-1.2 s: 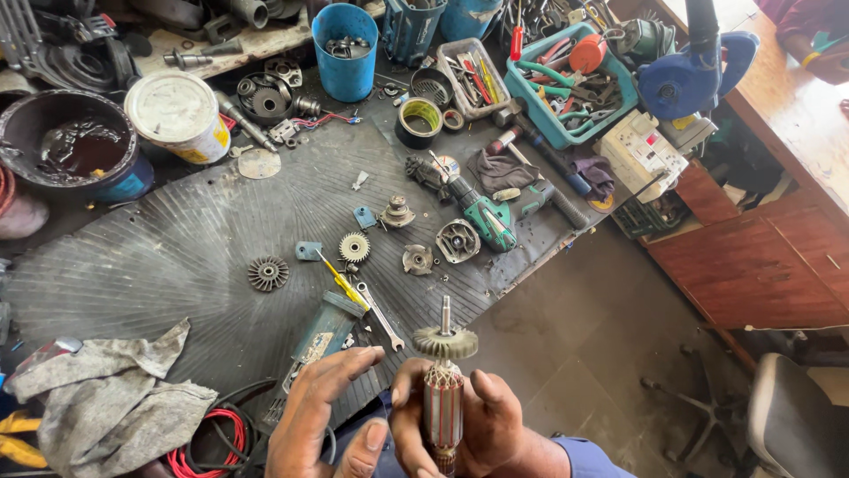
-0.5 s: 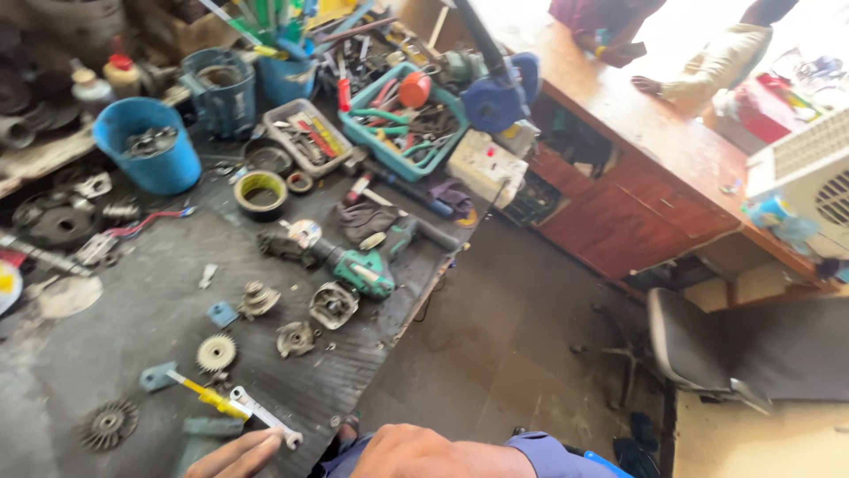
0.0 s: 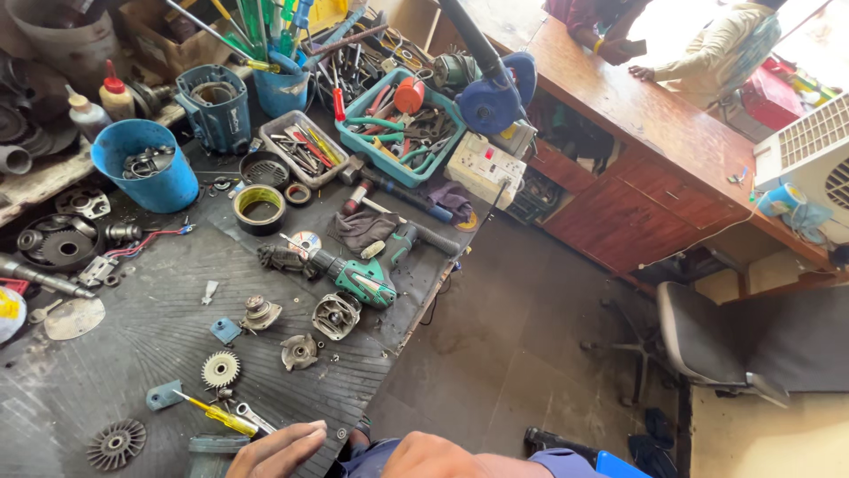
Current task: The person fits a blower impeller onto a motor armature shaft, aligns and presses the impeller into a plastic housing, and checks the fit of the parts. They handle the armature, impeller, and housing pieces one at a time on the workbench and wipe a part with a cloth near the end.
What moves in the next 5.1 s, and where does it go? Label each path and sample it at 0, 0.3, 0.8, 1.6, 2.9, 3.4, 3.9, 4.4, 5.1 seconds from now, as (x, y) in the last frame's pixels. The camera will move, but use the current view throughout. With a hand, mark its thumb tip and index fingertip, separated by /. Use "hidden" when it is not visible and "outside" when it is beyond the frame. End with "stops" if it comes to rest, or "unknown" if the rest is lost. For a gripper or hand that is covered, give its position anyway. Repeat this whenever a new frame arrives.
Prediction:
motor armature with fan impeller: hidden hidden outside (419, 427) (375, 351) (355, 371) (332, 363) (326, 372) (321, 376)
dirty grey cloth rag: outside outside outside outside outside (262, 407) (259, 403) (257, 391) (258, 404)
left hand: (313, 452)/(319, 426) (298, 459)/(305, 433) outside (206, 477)/(192, 470) outside (332, 412)/(300, 403) (311, 396)/(284, 391) (287, 415)/(246, 405) (269, 406)/(244, 392)

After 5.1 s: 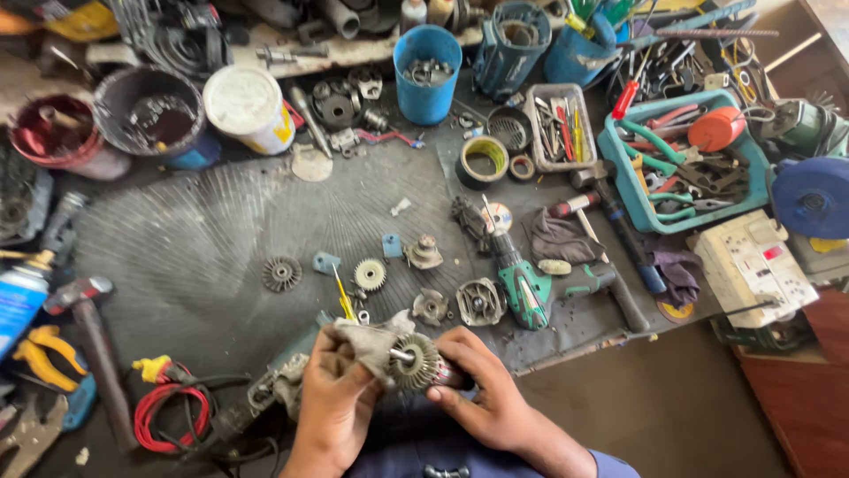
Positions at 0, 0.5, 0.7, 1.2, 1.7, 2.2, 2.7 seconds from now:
motor armature with fan impeller: (422, 365) (426, 359) (422, 381) (407, 381) (398, 386) (445, 392) (463, 405)
dirty grey cloth rag: (361, 348) (325, 346) (377, 355) (378, 367) (374, 366) (155, 353) (221, 344)
left hand: (367, 356)/(359, 322) (314, 352)/(320, 330) (366, 395)/(372, 366) (379, 389)/(377, 367) (371, 372)/(367, 363) (82, 381)/(74, 365) (385, 438)/(352, 347)
right hand: (431, 393)/(426, 351) (432, 387)/(427, 344) (427, 401)/(414, 366) (423, 407)/(412, 364) (415, 409)/(401, 381) (447, 401)/(453, 368) (455, 407)/(458, 382)

